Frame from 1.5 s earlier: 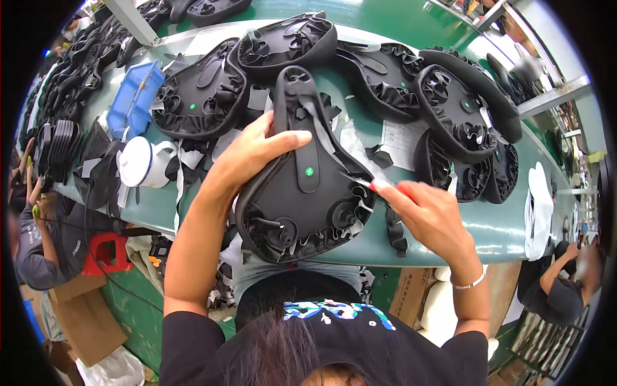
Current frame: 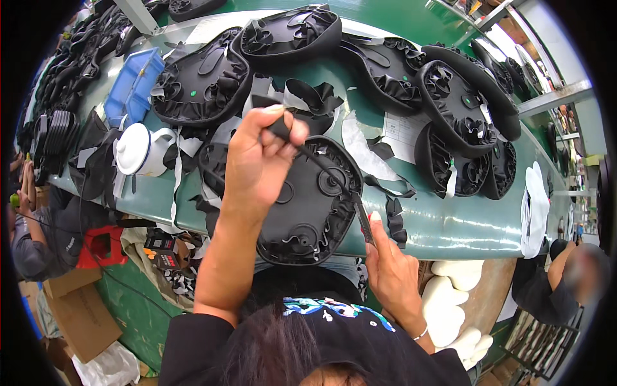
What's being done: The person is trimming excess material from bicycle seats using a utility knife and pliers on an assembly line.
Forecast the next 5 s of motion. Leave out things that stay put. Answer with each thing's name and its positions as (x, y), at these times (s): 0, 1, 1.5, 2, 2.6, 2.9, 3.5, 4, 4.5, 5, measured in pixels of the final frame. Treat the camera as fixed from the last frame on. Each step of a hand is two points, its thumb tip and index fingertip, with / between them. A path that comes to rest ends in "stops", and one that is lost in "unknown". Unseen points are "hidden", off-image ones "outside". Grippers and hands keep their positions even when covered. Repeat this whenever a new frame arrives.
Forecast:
red utility knife: (367, 230) (397, 222) (380, 221) (369, 271) (403, 166) (503, 48) (435, 30) (467, 44) (389, 188) (362, 215)
black bicycle seat: (299, 201) (308, 225) (304, 224) (314, 222) (290, 211) outside outside outside hidden hidden
black bicycle seat: hidden hidden hidden hidden (460, 23) (460, 23) (447, 31) (384, 22) (283, 178) (283, 183)
black and grey trim strip: (289, 133) (163, 174) (288, 100) (102, 164) (307, 151) (273, 60) (267, 64) stops
left hand: (290, 121)/(292, 141) (90, 131)/(116, 182) (283, 78)/(285, 100) (77, 171)/(80, 152) (282, 150)/(288, 143) (334, 102)/(333, 102) (356, 135)/(350, 135) (310, 95)/(321, 80) (252, 129)/(261, 122) (260, 133)/(264, 132)
right hand: (370, 243)/(376, 207) (405, 228)/(381, 201) (394, 237)/(378, 202) (366, 286)/(383, 255) (396, 180)/(404, 152) (489, 46)/(496, 43) (442, 33)/(444, 33) (432, 79)/(432, 54) (388, 205)/(384, 171) (364, 235)/(365, 199)

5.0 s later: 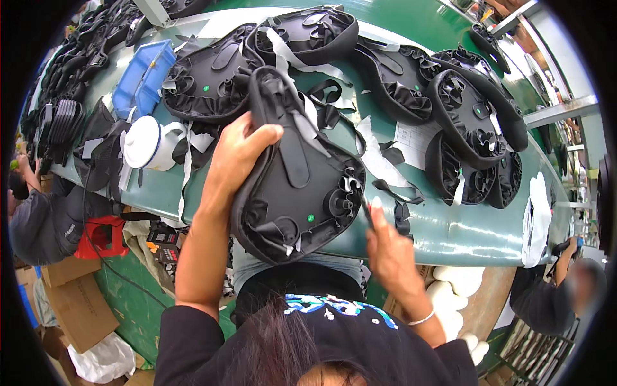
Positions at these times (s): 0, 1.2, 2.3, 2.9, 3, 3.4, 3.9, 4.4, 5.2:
red utility knife: (369, 218) (373, 230) (387, 227) (379, 210) (386, 221) (396, 195) (367, 269) (455, 177) (508, 42)
black bicycle seat: (294, 183) (302, 206) (312, 225) (314, 221) (322, 225) (309, 192) (329, 209) (319, 200) outside
black and grey trim strip: (307, 127) (272, 132) (104, 186) (240, 157) (152, 156) hidden hidden hidden hidden
left hand: (274, 132)/(276, 131) (296, 129)/(295, 141) (127, 179)/(166, 185) (224, 137)/(231, 149) (177, 127)/(188, 125) (294, 227)/(262, 183) (348, 267)/(317, 225) (297, 263)/(288, 211) (381, 104)/(377, 93)
right hand: (370, 238)/(373, 202) (381, 249)/(377, 215) (402, 237)/(385, 207) (395, 228)/(377, 195) (399, 237)/(385, 202) (392, 205)/(386, 175) (366, 271)/(379, 240) (444, 188)/(473, 166) (484, 42)/(487, 39)

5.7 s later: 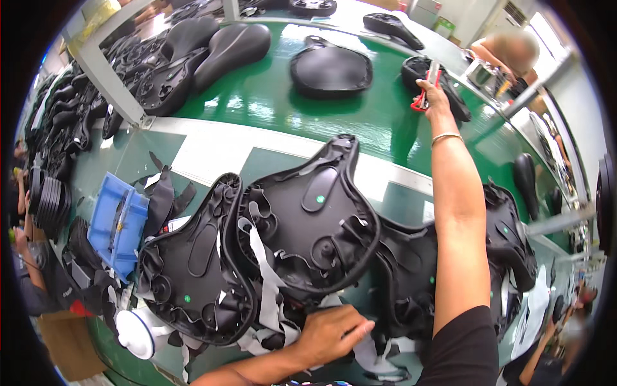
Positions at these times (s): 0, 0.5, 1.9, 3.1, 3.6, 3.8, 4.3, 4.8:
red utility knife: (428, 87) (479, 106) outside (373, 383) (367, 374) (389, 381) outside outside
black bicycle seat: (434, 85) (417, 92) (291, 373) (306, 373) outside outside outside outside
black and grey trim strip: hidden hidden hidden (330, 384) outside outside outside outside
left hand: (369, 326)/(360, 327) (370, 312)/(362, 312) outside/(267, 368) (332, 379)/(326, 375) outside outside outside outside
right hand: (415, 79)/(423, 79) (466, 98)/(462, 101) outside outside/(378, 382) (391, 377)/(371, 371) outside/(387, 383) outside outside

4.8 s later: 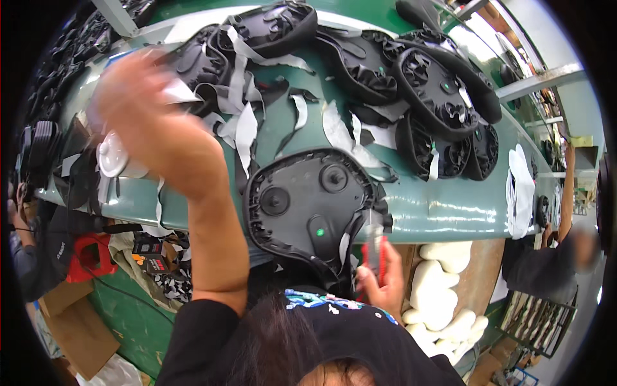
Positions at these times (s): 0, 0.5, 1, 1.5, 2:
red utility knife: (376, 253) (491, 81) (380, 4) (438, 15) (325, 232)
black bicycle seat: (310, 210) outside outside stops
black bicycle seat: (419, 12) (419, 12) (419, 12) outside (308, 133)
black and grey trim strip: (169, 92) (295, 142) hidden hidden hidden
left hand: (179, 72)/(184, 77) (297, 88)/(301, 100) (335, 118)/(323, 124) (340, 112)/(330, 118) (269, 81)/(294, 86)
right hand: (365, 266)/(378, 239) (475, 69)/(481, 64) outside (438, 2)/(443, 8) (355, 216)/(325, 196)

